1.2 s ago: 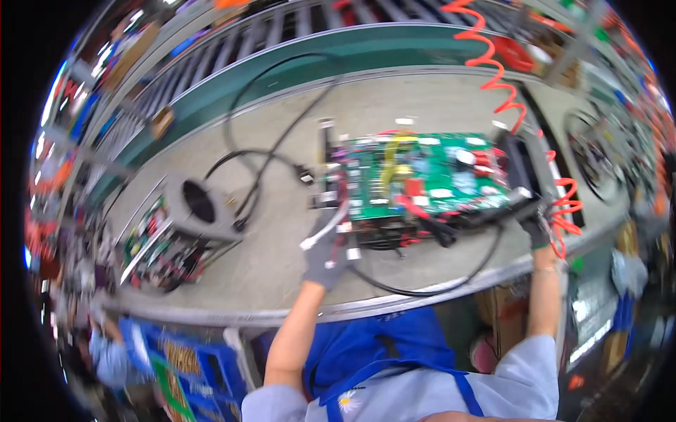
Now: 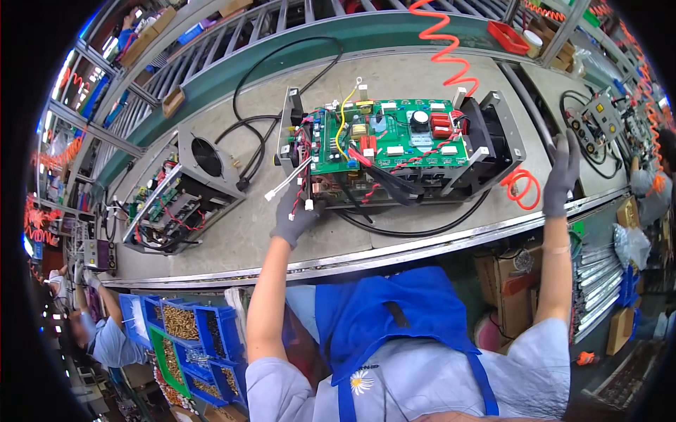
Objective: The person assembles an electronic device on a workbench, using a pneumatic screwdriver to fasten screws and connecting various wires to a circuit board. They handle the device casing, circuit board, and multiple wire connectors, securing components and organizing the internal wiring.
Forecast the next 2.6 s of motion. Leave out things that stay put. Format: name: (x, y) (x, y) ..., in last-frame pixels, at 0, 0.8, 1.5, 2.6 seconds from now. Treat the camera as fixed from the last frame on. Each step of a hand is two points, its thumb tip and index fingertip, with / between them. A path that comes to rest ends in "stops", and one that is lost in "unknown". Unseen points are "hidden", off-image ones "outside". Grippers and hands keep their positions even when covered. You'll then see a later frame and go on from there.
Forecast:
wire bundle with white connectors: (289, 180) (289, 180) (321, 90) (321, 72)
left hand: (324, 199)/(315, 180) (319, 158)/(302, 129) (340, 89)/(337, 76) (345, 51)/(332, 60)
right hand: (561, 140)/(562, 130) (470, 168)/(511, 135) (473, 220)/(494, 187) (370, 146)/(351, 127)

